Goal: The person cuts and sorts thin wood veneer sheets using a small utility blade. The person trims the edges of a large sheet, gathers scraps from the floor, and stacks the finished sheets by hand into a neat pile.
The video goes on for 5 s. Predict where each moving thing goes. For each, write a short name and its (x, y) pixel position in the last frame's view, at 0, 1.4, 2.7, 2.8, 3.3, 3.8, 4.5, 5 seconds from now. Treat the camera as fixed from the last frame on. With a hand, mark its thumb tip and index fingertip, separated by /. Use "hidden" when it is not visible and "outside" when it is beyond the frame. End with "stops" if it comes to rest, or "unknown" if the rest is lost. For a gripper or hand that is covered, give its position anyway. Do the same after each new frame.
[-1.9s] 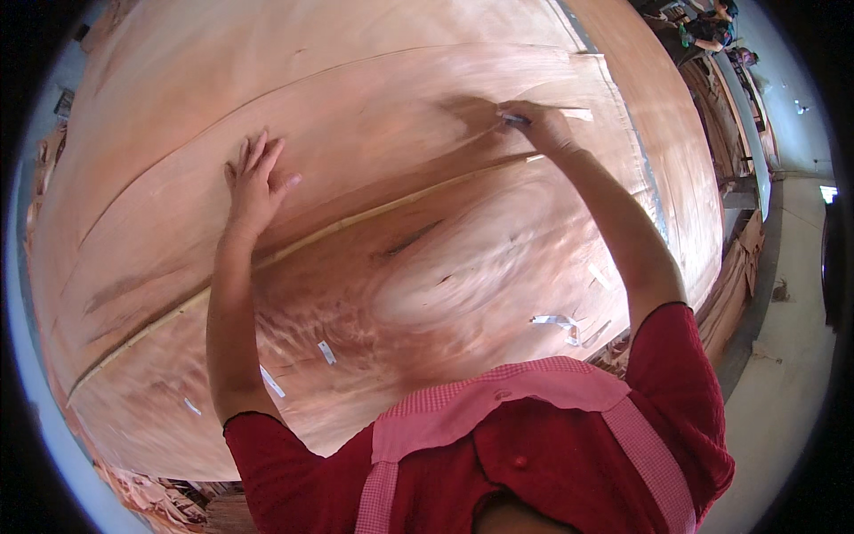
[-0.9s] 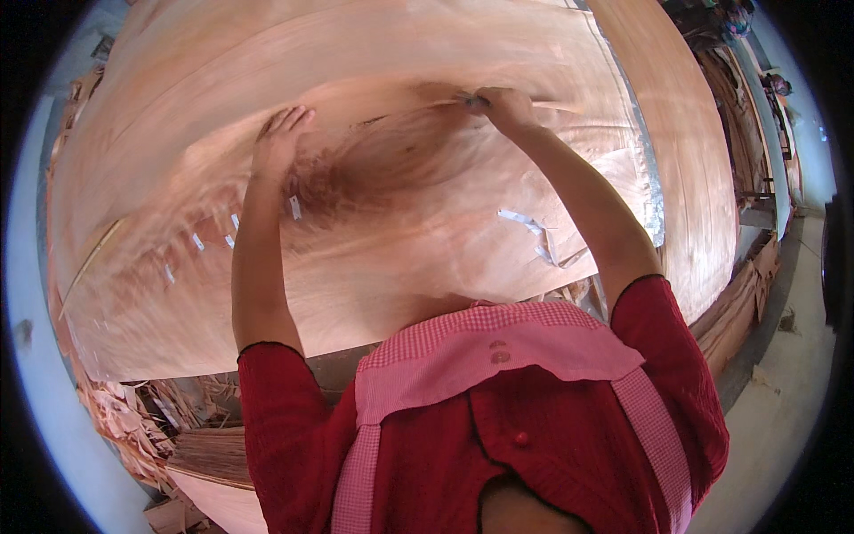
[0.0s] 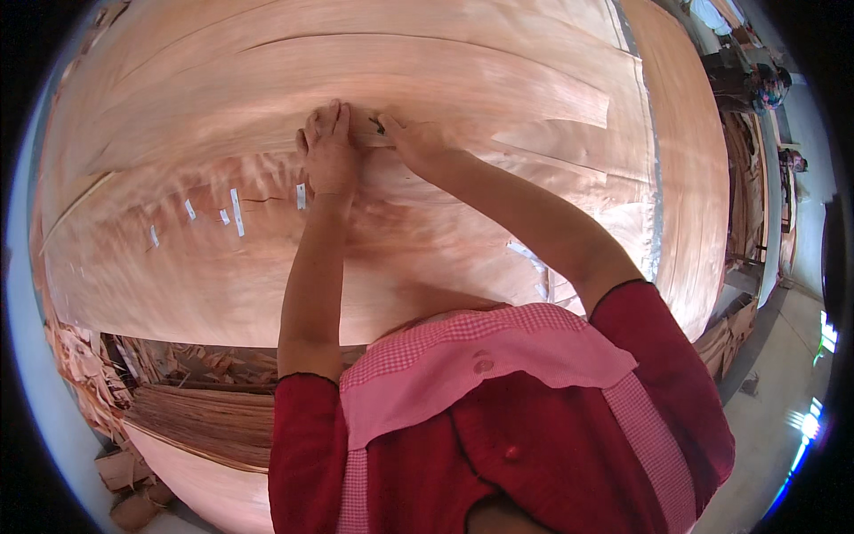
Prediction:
black utility knife: (379, 125) (495, 125) (558, 225) (531, 238) (537, 173) (500, 172) (410, 123) (490, 146)
narrow veneer strip: (347, 91) (391, 89) (350, 11) stops
white tape strip: (532, 260) (532, 260) (532, 260) (532, 260) (517, 183) (480, 148) (404, 177) (469, 138)
left hand: (349, 131)/(346, 106) (402, 127)/(341, 99) (424, 132)/(446, 120) (428, 130)/(449, 117) (457, 134)/(468, 120) (456, 146)/(479, 134) (374, 146)/(380, 120) (354, 116)/(364, 76)
right hand: (398, 141)/(394, 125) (521, 144)/(499, 112) (546, 231)/(558, 232) (526, 250)/(540, 251) (514, 180)/(509, 188) (480, 155)/(481, 165) (386, 125)/(391, 139) (467, 152)/(470, 164)

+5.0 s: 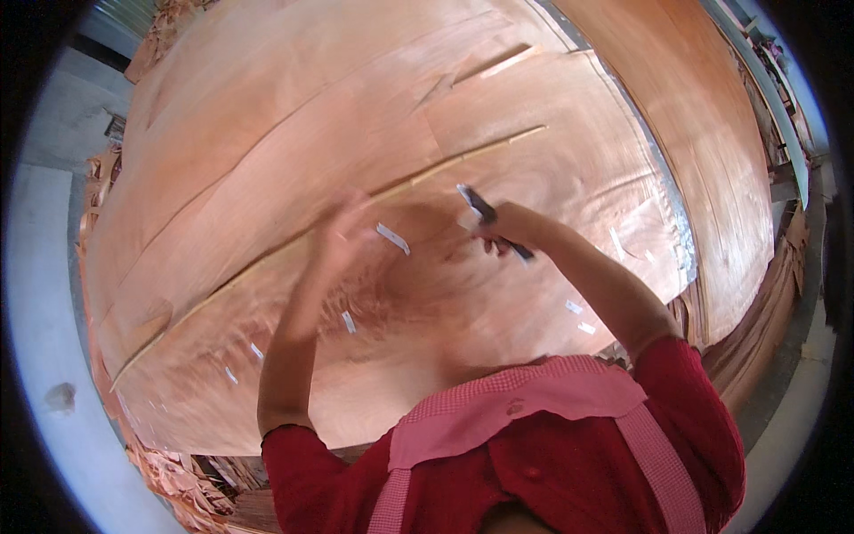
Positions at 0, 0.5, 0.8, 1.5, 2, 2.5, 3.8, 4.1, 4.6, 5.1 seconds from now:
black utility knife: (491, 219) (514, 239) (522, 239) (532, 236) (532, 243) (533, 242) (335, 439) (270, 499) (205, 468) (150, 399)
narrow veneer strip: (287, 167) (302, 152) (269, 183) (239, 184) (231, 110) (242, 85) (126, 233) stops
white tape strip: (470, 220) (489, 234) (496, 235) (511, 229) (510, 243) (511, 243) (320, 448) (273, 511) (229, 522) (197, 513)
left hand: (366, 238)/(359, 200) (280, 203)/(271, 182) (248, 191)/(227, 159) (210, 153)/(207, 150) (220, 103)/(210, 98) (261, 71)/(236, 65) (335, 461)/(323, 440) (276, 511)/(274, 505) (232, 530)/(231, 526) (200, 514)/(200, 514)
right hand: (473, 234)/(480, 242) (497, 244)/(501, 252) (503, 241)/(507, 250) (514, 236)/(521, 243) (516, 248)/(520, 254) (516, 250)/(521, 254) (330, 449)/(332, 442) (278, 509)/(281, 506) (207, 471)/(199, 466) (151, 400)/(144, 391)

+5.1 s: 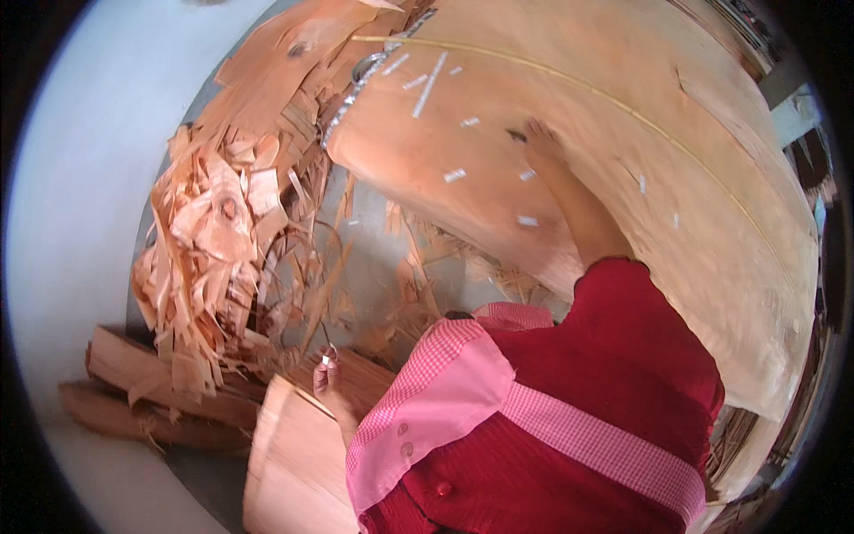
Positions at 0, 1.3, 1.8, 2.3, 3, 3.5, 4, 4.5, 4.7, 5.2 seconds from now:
black utility knife: (518, 136) (360, 136) (359, 108) (451, 40) (415, 140) (403, 93) (401, 56) (284, 103) (197, 178) (121, 371)
long bamboo stick: (621, 104) (509, 59) (558, 57) (558, 57) (415, 72) (427, 48) (389, 74) (313, 140) (262, 206) (190, 368)
large taped veneer sheet: (600, 174) (600, 174) (604, 190) (588, 208) (591, 221) (595, 202) (570, 221) (566, 292) (540, 343) (469, 478)
left hand: (335, 362)/(335, 362) (377, 66)/(394, 55) (459, 12)/outside (436, 17)/(444, 20) (391, 63)/(408, 56) (403, 48)/(434, 31) (396, 43)/(403, 47) (357, 121)/(384, 142) (254, 215)/(271, 231) (151, 451)/(167, 472)
right hand: (528, 140)/(528, 122) (357, 132)/(372, 130) (357, 103)/(370, 109) (444, 29)/(445, 45) (410, 124)/(411, 132) (392, 91)/(399, 101) (392, 49)/(413, 69) (287, 86)/(296, 93) (205, 155)/(210, 163) (120, 365)/(127, 371)

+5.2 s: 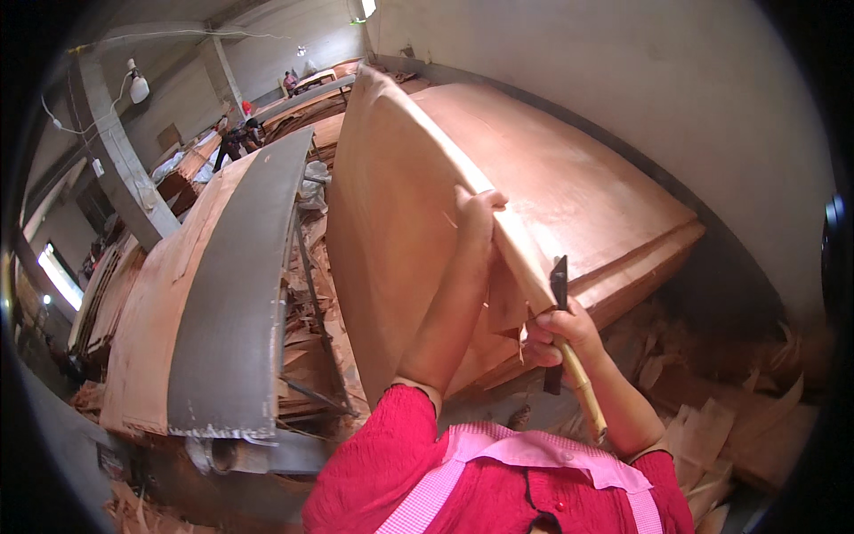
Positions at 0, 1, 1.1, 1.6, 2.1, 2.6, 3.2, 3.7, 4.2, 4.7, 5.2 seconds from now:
black utility knife: (558, 314) (688, 168) (685, 178) (677, 221) (682, 228) (700, 200) (695, 213) (697, 229) (681, 226) stops
long bamboo stick: (582, 387) (689, 232) (690, 237) (688, 258) hidden hidden hidden hidden hidden hidden hidden
large taped veneer sheet: (407, 214) (583, 144) (582, 146) (553, 178) (561, 202) (571, 194) (588, 181) (590, 183) (588, 202) (589, 213) (604, 215)
left hand: (499, 195)/(483, 179) (647, 144)/(629, 138) (648, 153)/(634, 148) (578, 246)/(560, 245) (526, 305)/(521, 314) (518, 308)/(520, 312) (528, 327)/(516, 330) (536, 333)/(525, 337) (502, 320)/(494, 323) (505, 319)/(494, 315) (541, 297)/(526, 299)
right hand: (541, 317)/(536, 310) (683, 185)/(680, 182) (682, 194)/(678, 189) (673, 229)/(672, 221) (676, 232)/(675, 226) (695, 198)/(693, 201) (695, 215)/(692, 210) (695, 236)/(692, 226) (684, 228)/(681, 224) (678, 227)/(675, 220) (682, 224)/(679, 215)

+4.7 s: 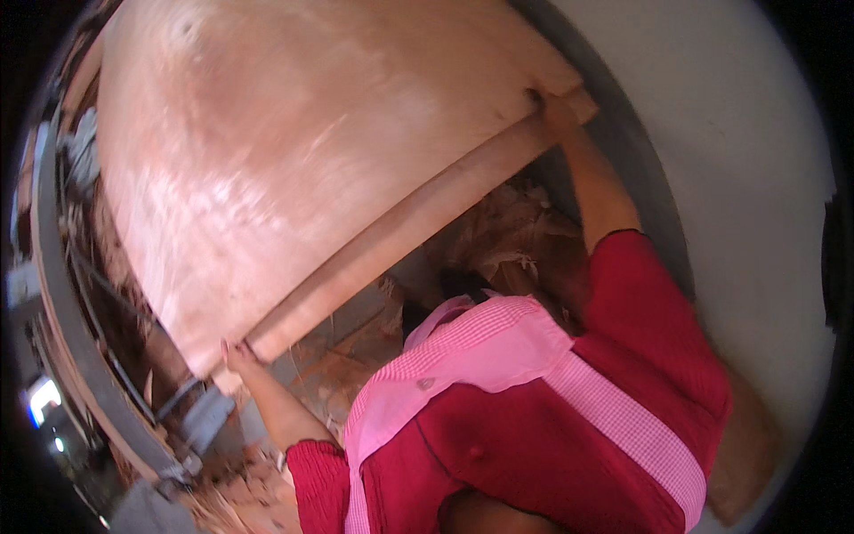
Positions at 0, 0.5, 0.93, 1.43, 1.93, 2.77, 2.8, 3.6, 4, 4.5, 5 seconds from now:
black utility knife: (535, 97) (547, 96) (652, 93) (585, 196) (375, 235) (269, 226) stops
long bamboo stick: hidden hidden (568, 6) outside (195, 168) (187, 211) stops
large taped veneer sheet: (294, 133) (316, 139) (301, 133) (254, 167) (201, 211) (166, 255) (167, 250) (188, 187) (198, 197) (208, 201) (205, 204)
bundle of veneer sheets: (394, 214) (394, 214) (394, 214) (394, 214) (325, 251) (204, 259) (203, 251) (195, 203) (196, 218) (195, 228) (191, 233)
left hand: (231, 341)/(222, 337) (241, 335)/(228, 341) (352, 257)/(342, 225) (280, 289)/(268, 285) (227, 344)/(232, 338) (177, 388)/(176, 346) (175, 384)/(175, 344) (192, 308)/(190, 305) (195, 324)/(184, 321) (191, 322)/(179, 320) (190, 326)/(173, 326)
right hand: (539, 101)/(535, 83) (553, 96)/(550, 74) (646, 94)/(642, 87) (575, 193)/(577, 191) (373, 231)/(379, 233) (207, 354)/(182, 327) (205, 350)/(184, 325) (194, 300)/(197, 296) (194, 305)/(199, 301) (198, 310)/(199, 305) (197, 314)/(196, 305)

